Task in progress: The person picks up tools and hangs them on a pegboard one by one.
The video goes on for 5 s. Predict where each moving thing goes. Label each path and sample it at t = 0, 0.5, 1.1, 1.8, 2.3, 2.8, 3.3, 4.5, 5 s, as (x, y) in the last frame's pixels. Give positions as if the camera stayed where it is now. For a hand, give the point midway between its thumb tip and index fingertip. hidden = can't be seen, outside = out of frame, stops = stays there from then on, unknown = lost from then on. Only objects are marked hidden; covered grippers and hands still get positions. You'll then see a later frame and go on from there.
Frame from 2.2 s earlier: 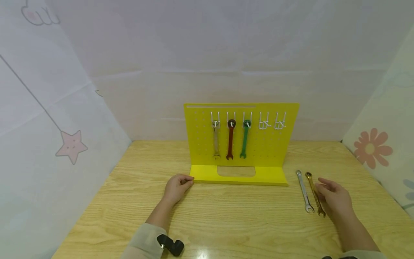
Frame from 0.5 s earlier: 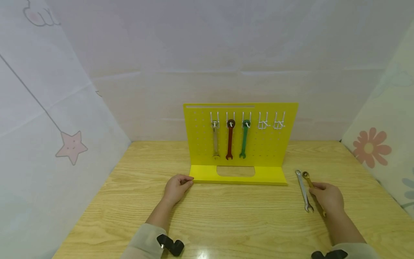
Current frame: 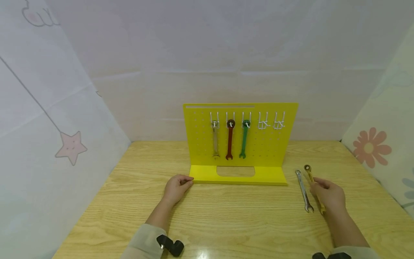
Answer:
gold wrench: (315, 189) (313, 184) (305, 178) (293, 171) (286, 165) (277, 157) (272, 150) (265, 144) (261, 142)
right hand: (307, 182) (305, 173) (299, 167) (289, 163) (281, 157) (272, 150) (267, 144) (261, 139) (258, 137)

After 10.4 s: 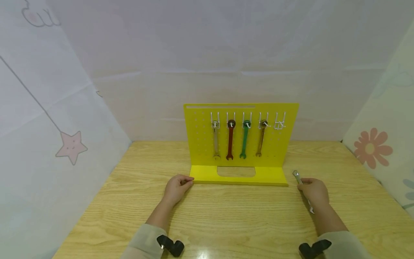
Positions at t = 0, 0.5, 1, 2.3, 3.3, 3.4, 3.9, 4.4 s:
silver wrench: (303, 192) (304, 191) (302, 180) (286, 149) (280, 145) (279, 145) (277, 142) (277, 141)
right hand: (295, 183) (295, 181) (296, 169) (280, 138) (275, 135) stops

